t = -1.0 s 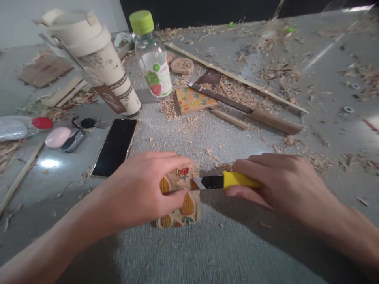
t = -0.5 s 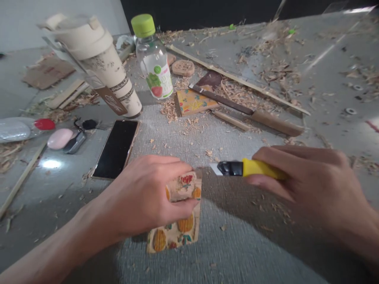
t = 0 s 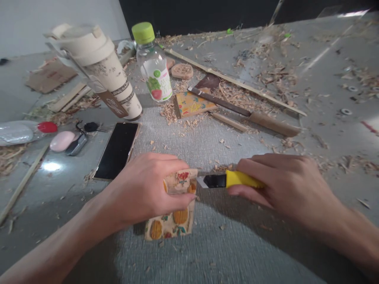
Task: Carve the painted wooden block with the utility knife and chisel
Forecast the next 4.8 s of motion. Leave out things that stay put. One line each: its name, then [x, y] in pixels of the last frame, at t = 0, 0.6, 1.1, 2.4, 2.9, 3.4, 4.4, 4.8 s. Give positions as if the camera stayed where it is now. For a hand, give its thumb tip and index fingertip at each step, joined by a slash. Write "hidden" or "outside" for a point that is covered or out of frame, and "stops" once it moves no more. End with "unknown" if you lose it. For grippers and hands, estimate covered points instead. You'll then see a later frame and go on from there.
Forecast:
square wooden block with carved painted corn: [174, 205] [176, 201] [175, 200] [175, 202] [179, 196] stops
yellow and black utility knife: [231, 180] [227, 187] [225, 188] [224, 177] [247, 152] [245, 154] [246, 152] [226, 174]
left hand: [190, 193]/[182, 187] [202, 197]/[174, 189] [200, 190]/[171, 189] [200, 182]/[169, 183] [183, 166]/[171, 182] [185, 169]/[170, 182] [188, 176]/[173, 183] [203, 186]/[169, 181]
right hand: [226, 189]/[243, 182] [224, 199]/[241, 188] [221, 197]/[245, 193] [219, 186]/[234, 184] [246, 150]/[262, 173] [245, 151]/[260, 174] [246, 150]/[258, 173] [223, 181]/[232, 178]

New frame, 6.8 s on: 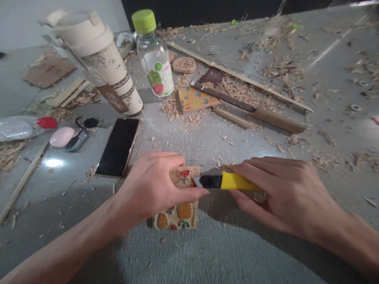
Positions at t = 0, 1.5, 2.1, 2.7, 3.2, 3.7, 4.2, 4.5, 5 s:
square wooden block with carved painted corn: [178, 199] [176, 202] [176, 204] [176, 203] [175, 200] [180, 194] [179, 193] [179, 177] [159, 135]
yellow and black utility knife: [226, 181] [224, 182] [224, 181] [221, 179] [230, 165] [235, 154] [234, 154] [235, 153] [246, 141]
left hand: [204, 188]/[169, 182] [203, 189]/[171, 183] [205, 190]/[171, 184] [203, 185]/[170, 185] [200, 183]/[170, 182] [182, 166]/[180, 181] [185, 169]/[174, 180] [178, 154]/[166, 166] [161, 138]/[161, 132]
right hand: [234, 185]/[231, 177] [232, 187]/[229, 180] [230, 187]/[225, 177] [226, 186]/[226, 178] [233, 172]/[236, 172] [234, 161]/[243, 167] [233, 159]/[242, 167] [235, 158]/[242, 165] [246, 143]/[258, 162]

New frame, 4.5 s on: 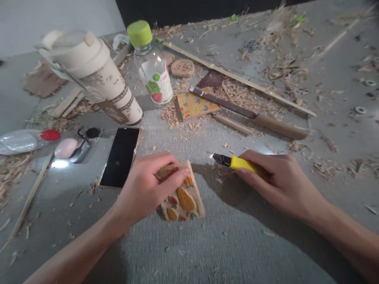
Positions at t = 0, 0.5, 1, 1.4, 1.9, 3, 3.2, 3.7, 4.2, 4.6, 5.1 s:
square wooden block with carved painted corn: [180, 192] [159, 152] [185, 183] [190, 195] [190, 197] [201, 215] [198, 209] [199, 214] [202, 225] [195, 193] [190, 189]
yellow and black utility knife: [235, 163] [246, 153] [249, 156] [242, 180] [240, 183] [243, 180] [245, 181] [241, 185] [248, 180] [246, 175] [247, 179]
left hand: [178, 168]/[167, 181] [162, 154]/[162, 149] [186, 166]/[179, 149] [195, 183]/[191, 172] [198, 186]/[196, 174] [205, 190]/[192, 187] [204, 188]/[191, 186] [206, 194]/[195, 192] [209, 200]/[193, 192] [201, 188]/[189, 180] [194, 177]/[191, 169]
right hand: [235, 169]/[243, 175] [246, 157]/[258, 173] [247, 162]/[257, 175] [249, 166]/[258, 188] [247, 171]/[253, 190] [255, 169]/[255, 183] [256, 170]/[256, 182] [251, 174]/[253, 184] [261, 165]/[256, 180] [258, 162]/[251, 175] [257, 167]/[254, 182]

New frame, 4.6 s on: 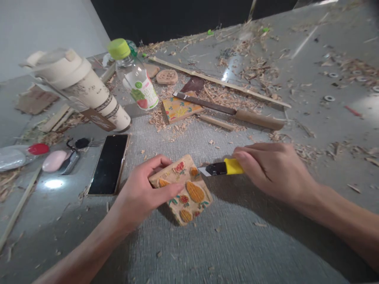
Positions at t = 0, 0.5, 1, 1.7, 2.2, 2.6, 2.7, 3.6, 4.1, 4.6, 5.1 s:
square wooden block with carved painted corn: [181, 189] [177, 187] [176, 187] [177, 194] [180, 200] [172, 193] [172, 192] [171, 189] [171, 189] [173, 206] [174, 211]
yellow and black utility knife: [230, 166] [230, 171] [231, 171] [227, 171] [233, 165] [232, 171] [230, 172] [227, 178] stops
left hand: [186, 183]/[175, 178] [179, 173]/[178, 167] [181, 176]/[179, 172] [184, 183]/[181, 188] [187, 181]/[183, 180] [179, 180]/[175, 182] unknown
right hand: [237, 152]/[236, 167] [236, 156]/[239, 173] [236, 155]/[245, 176] [231, 155]/[244, 178] [245, 152]/[249, 170] [237, 156]/[245, 177] [236, 157]/[245, 179] [232, 164]/[236, 179] [231, 164]/[234, 178] [231, 163]/[235, 177] [233, 165]/[239, 176]

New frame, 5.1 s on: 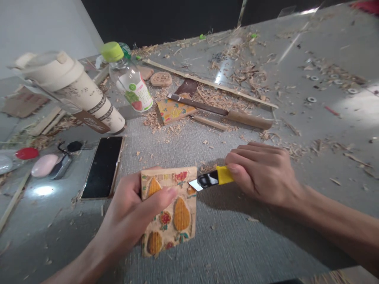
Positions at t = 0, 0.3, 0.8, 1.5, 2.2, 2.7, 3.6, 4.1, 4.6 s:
square wooden block with carved painted corn: [169, 210] [165, 200] [164, 200] [156, 178] [145, 196] [162, 193] [165, 185] [160, 188] [155, 165]
yellow and black utility knife: [221, 176] [229, 164] [220, 173] [226, 160] [226, 158] [227, 164] [215, 161] [219, 161] [193, 164]
left hand: [179, 182]/[177, 191] [172, 177]/[171, 183] [171, 183]/[166, 194] [151, 182]/[158, 178] [156, 171]/[154, 177] [165, 161]/[168, 169] [162, 160]/[167, 166] [170, 168]/[168, 170] [174, 161]/[174, 156]
right hand: [225, 163]/[231, 174] [235, 150]/[240, 170] [222, 158]/[232, 176] [232, 144]/[246, 170] [228, 145]/[245, 169] [228, 146]/[241, 171] [216, 155]/[230, 172] [215, 169]/[226, 171] [191, 162]/[207, 162]

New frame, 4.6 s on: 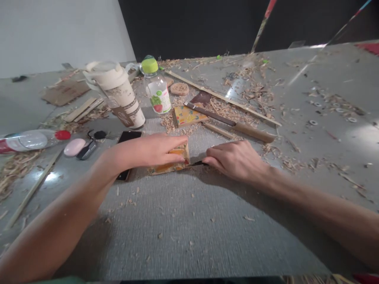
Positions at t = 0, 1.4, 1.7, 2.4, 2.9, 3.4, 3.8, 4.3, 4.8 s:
right hand: [202, 159]/[213, 164] [199, 156]/[214, 159] [200, 155]/[213, 159] [199, 152]/[213, 158] [197, 152]/[210, 156] [196, 151]/[208, 155] [199, 152]/[215, 158] [200, 154]/[214, 160] [202, 152]/[215, 160]

